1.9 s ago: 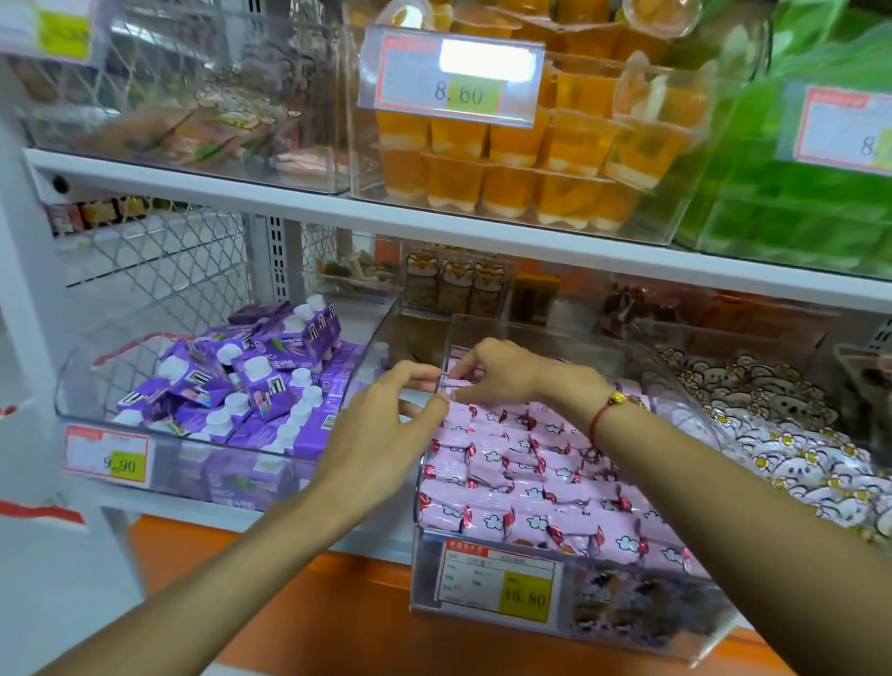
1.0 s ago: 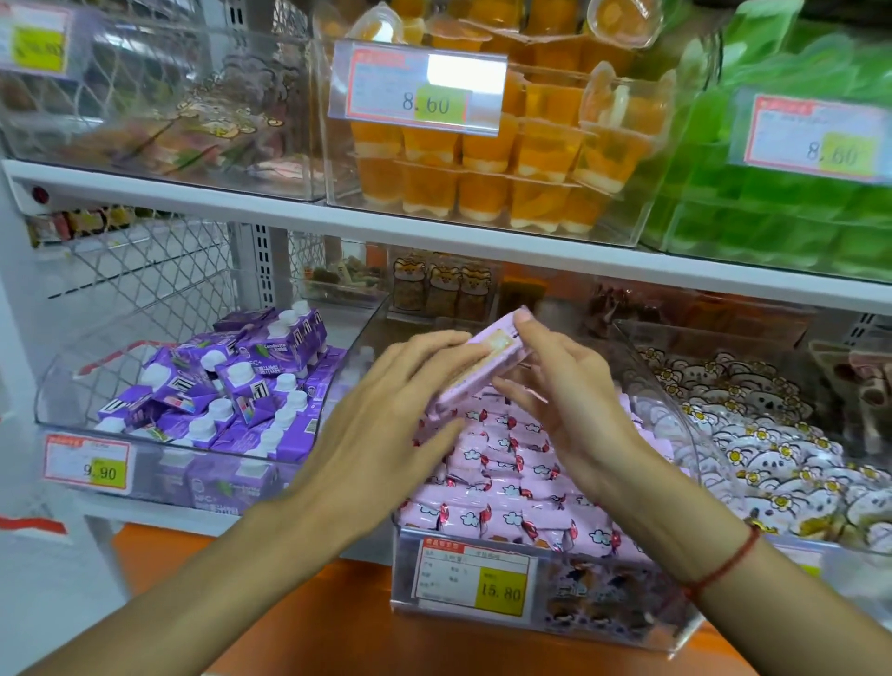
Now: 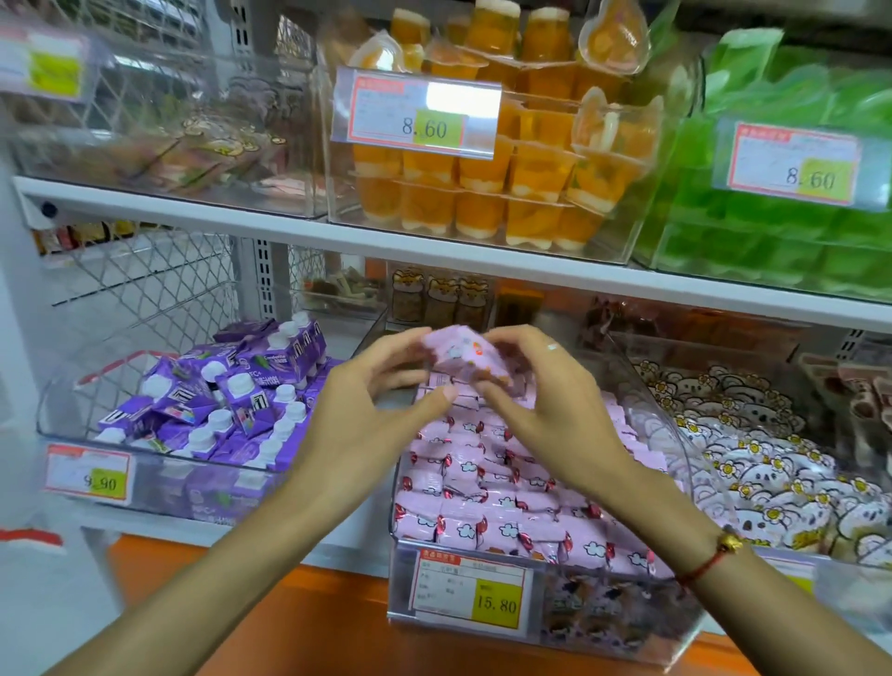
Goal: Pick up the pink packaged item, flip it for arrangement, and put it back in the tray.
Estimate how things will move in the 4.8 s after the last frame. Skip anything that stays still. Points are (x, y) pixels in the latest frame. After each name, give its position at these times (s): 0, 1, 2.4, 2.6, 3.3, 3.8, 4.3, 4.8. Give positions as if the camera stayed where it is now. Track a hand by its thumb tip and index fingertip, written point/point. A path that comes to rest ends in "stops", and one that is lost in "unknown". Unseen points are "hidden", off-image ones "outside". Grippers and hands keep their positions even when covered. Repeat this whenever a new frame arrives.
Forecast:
pink snack packet: (464, 353) (436, 404) hidden hidden hidden hidden hidden hidden
pink snack packet: hidden hidden (466, 361) (464, 348) (509, 361) (519, 346) (480, 343) (469, 382)
left hand: (450, 393)/(436, 333) (426, 430)/(430, 391) (456, 296)/(475, 314) (418, 296)/(431, 302) (480, 353)/(478, 299) (499, 364)/(498, 309) (484, 346)/(470, 320) (470, 392)/(483, 370)
right hand: (470, 381)/(476, 340) (440, 398)/(436, 410) (476, 435)/(464, 415) (504, 381)/(508, 371) (540, 349)/(519, 366) (516, 356)/(511, 339) (477, 428)/(466, 393) (477, 440)/(461, 404)

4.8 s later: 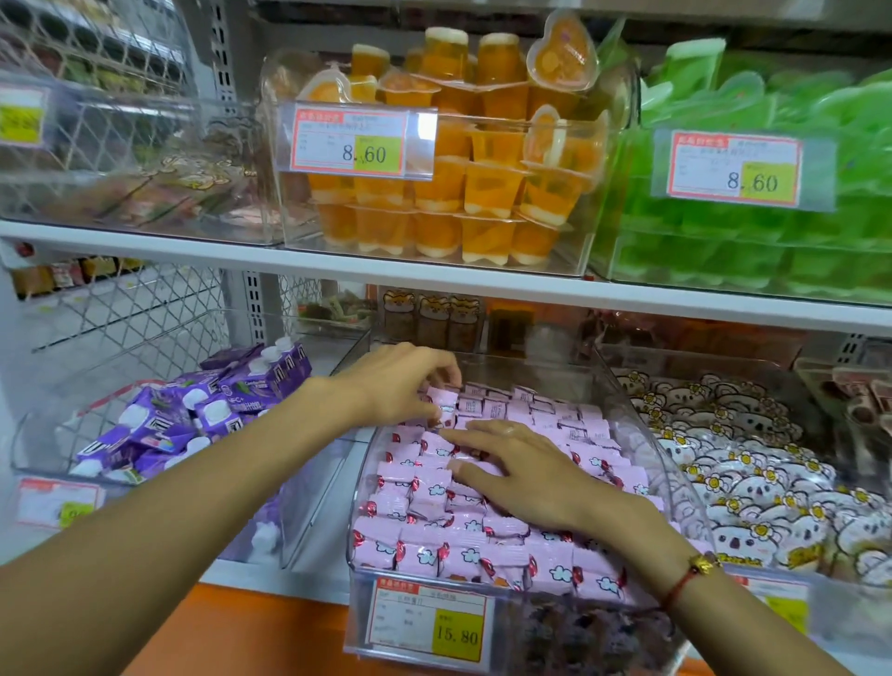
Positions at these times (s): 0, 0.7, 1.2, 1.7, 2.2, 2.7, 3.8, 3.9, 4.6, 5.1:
pink snack packet: hidden (471, 415) (466, 388) (463, 386) (478, 378) (522, 377) (490, 410) hidden hidden hidden
left hand: (444, 411)/(458, 388) (481, 429)/(484, 420) (466, 327)/(464, 338) (405, 337)/(412, 342) (466, 402)/(466, 364) (405, 414)/(391, 356) (475, 442)/(477, 425) (478, 449)/(477, 441) (473, 447)/(496, 438) (480, 436)/(504, 391)
right hand: (449, 459)/(435, 422) (482, 446)/(467, 429) (475, 460)/(459, 441) (465, 412)/(469, 369) (540, 338)/(477, 394) (536, 361)/(544, 361) (509, 409)/(494, 412) (494, 422)/(488, 413) (526, 350)/(519, 344) (561, 366)/(544, 375)

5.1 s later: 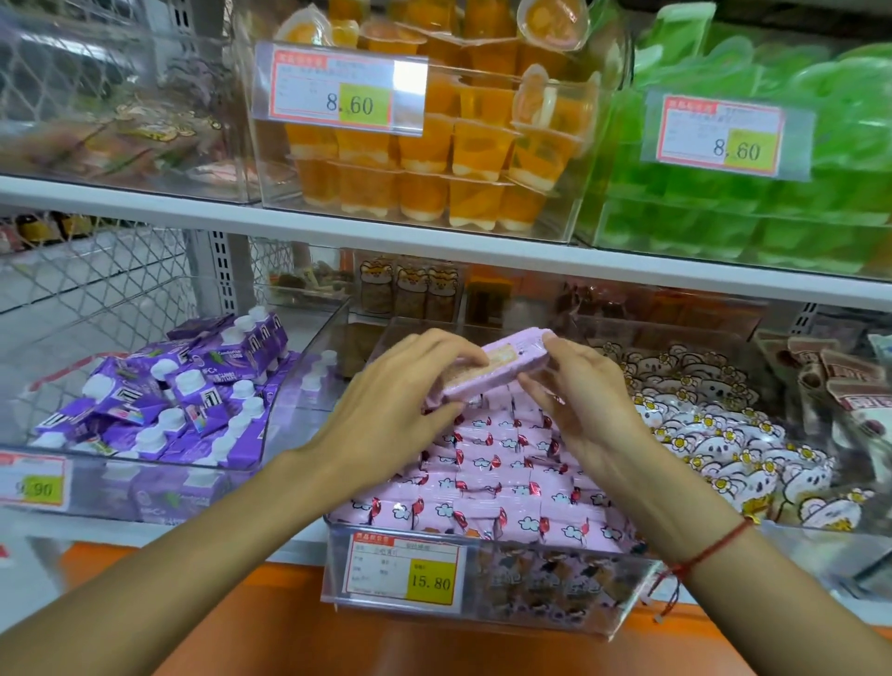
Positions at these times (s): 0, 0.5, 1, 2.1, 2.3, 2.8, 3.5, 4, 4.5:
pink snack packet: (491, 367) (493, 363) (510, 321) hidden hidden hidden hidden hidden hidden
pink snack packet: hidden hidden hidden hidden hidden (496, 397) (461, 336) (524, 358) (540, 349)
left hand: (464, 402)/(488, 357) (463, 335)/(481, 360) (380, 382)/(374, 319) (370, 378)/(382, 343) (456, 363)/(481, 351) (504, 399)/(504, 398) (410, 302)/(415, 304) (507, 338)/(513, 346) (479, 331)/(481, 344)
right hand: (543, 334)/(525, 343) (520, 336)/(541, 306) (502, 340)/(513, 314) (506, 391)/(491, 359) (501, 398)/(492, 376) (487, 434)/(483, 412) (505, 373)/(532, 332) (535, 327)/(540, 357) (570, 328)/(583, 312)

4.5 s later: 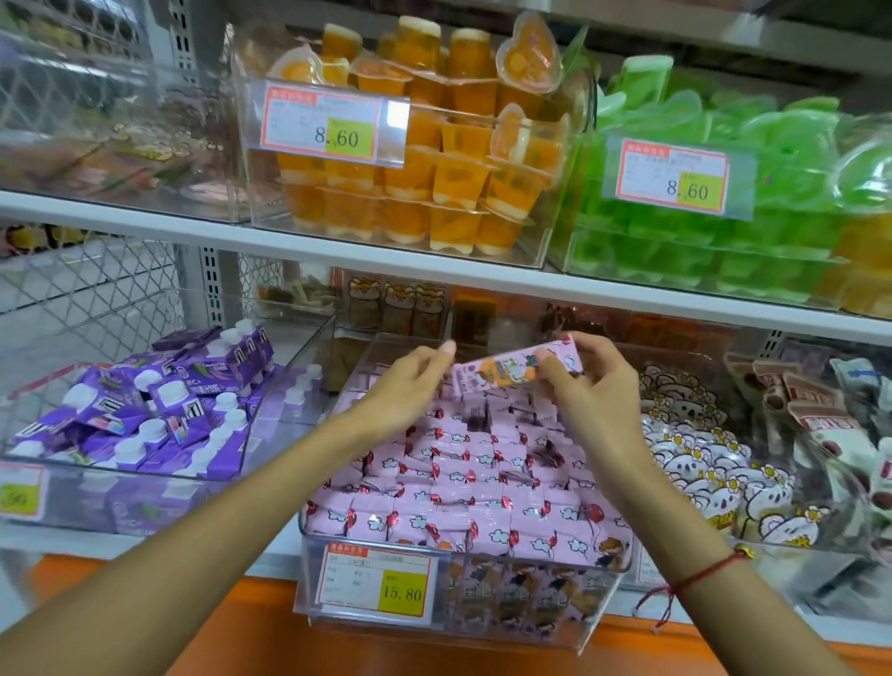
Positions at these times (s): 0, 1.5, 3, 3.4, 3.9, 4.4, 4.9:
pink snack packet: hidden (509, 417) (480, 389) (546, 358) (521, 380) (509, 416) hidden
left hand: (458, 349)/(461, 362) (488, 432)/(506, 415) (490, 368)/(472, 390) (473, 403)/(487, 388) (468, 422)/(475, 408) (469, 424)/(478, 405) (490, 426)/(510, 419)
right hand: (543, 349)/(556, 333) (497, 415)/(496, 413) (482, 403)/(481, 339) (519, 363)/(564, 338) (504, 385)/(533, 354) (493, 420)/(492, 418) (515, 414)/(518, 411)

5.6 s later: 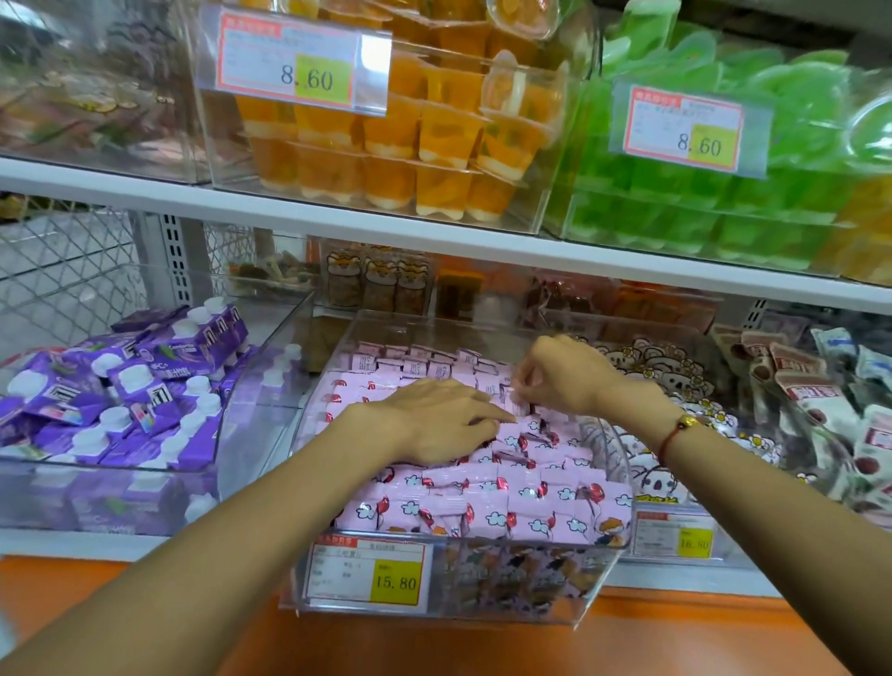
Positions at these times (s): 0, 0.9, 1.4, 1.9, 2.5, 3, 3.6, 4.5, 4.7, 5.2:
pink snack packet: (521, 399) (499, 347) (529, 335) (532, 370) (533, 379) hidden hidden hidden hidden hidden
pink snack packet: hidden hidden hidden hidden hidden hidden (529, 341) (568, 340) (566, 345) (543, 381)
left hand: (502, 416)/(520, 410) (475, 334)/(482, 362) (476, 323)/(486, 353) (482, 399)/(491, 386) (503, 399)/(513, 386) (524, 421)/(534, 410) (536, 365)/(523, 339) (508, 407)/(519, 394) stops
right hand: (510, 388)/(513, 391) (561, 304)/(568, 305) (531, 348)/(538, 311) (526, 377)/(539, 343) (544, 363)/(530, 363) (538, 379)/(538, 391) (591, 310)/(581, 313) (556, 342)/(587, 312) (551, 355)/(576, 314) (536, 384)/(542, 359)

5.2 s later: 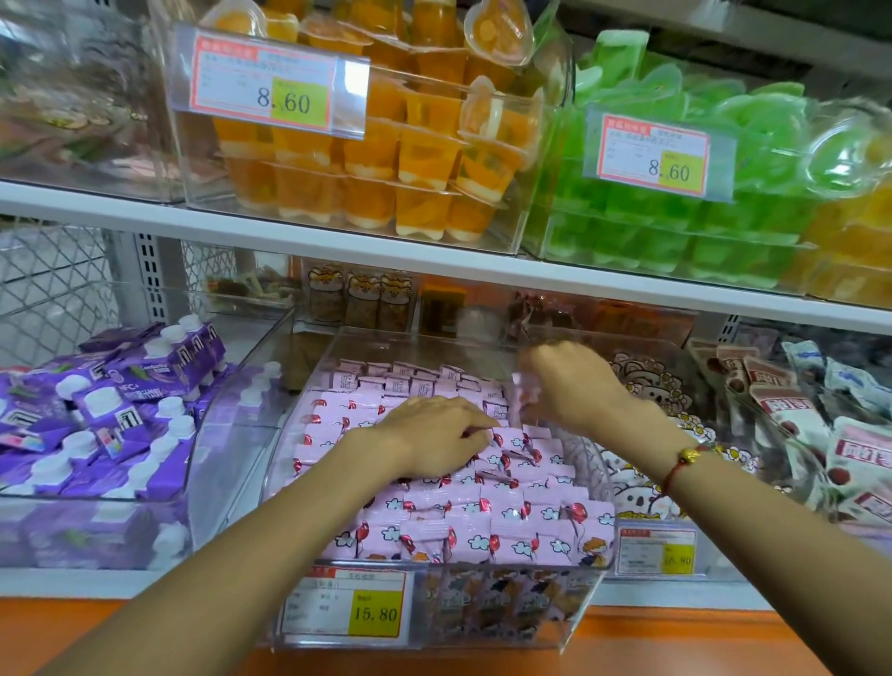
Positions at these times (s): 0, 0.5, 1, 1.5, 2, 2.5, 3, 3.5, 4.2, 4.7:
pink snack packet: hidden hidden hidden hidden (338, 383) (356, 337) (348, 369) (328, 374) (331, 375) (334, 379)
left hand: (491, 428)/(499, 417) (522, 419)/(522, 424) (377, 372)/(392, 323) (314, 407)/(333, 404) (311, 406)/(320, 376) (314, 408)/(324, 379) (340, 395)/(347, 344) (328, 367)/(326, 341) (307, 410)/(321, 391) (307, 409)/(312, 376)
right hand: (518, 401)/(524, 375) (573, 425)/(563, 396) (544, 394)/(542, 369) (359, 422)/(357, 403) (346, 391)/(348, 393) (410, 306)/(402, 311) (419, 350)/(396, 357) (349, 396)/(341, 351) (343, 384)/(352, 355) (397, 358)/(386, 343)

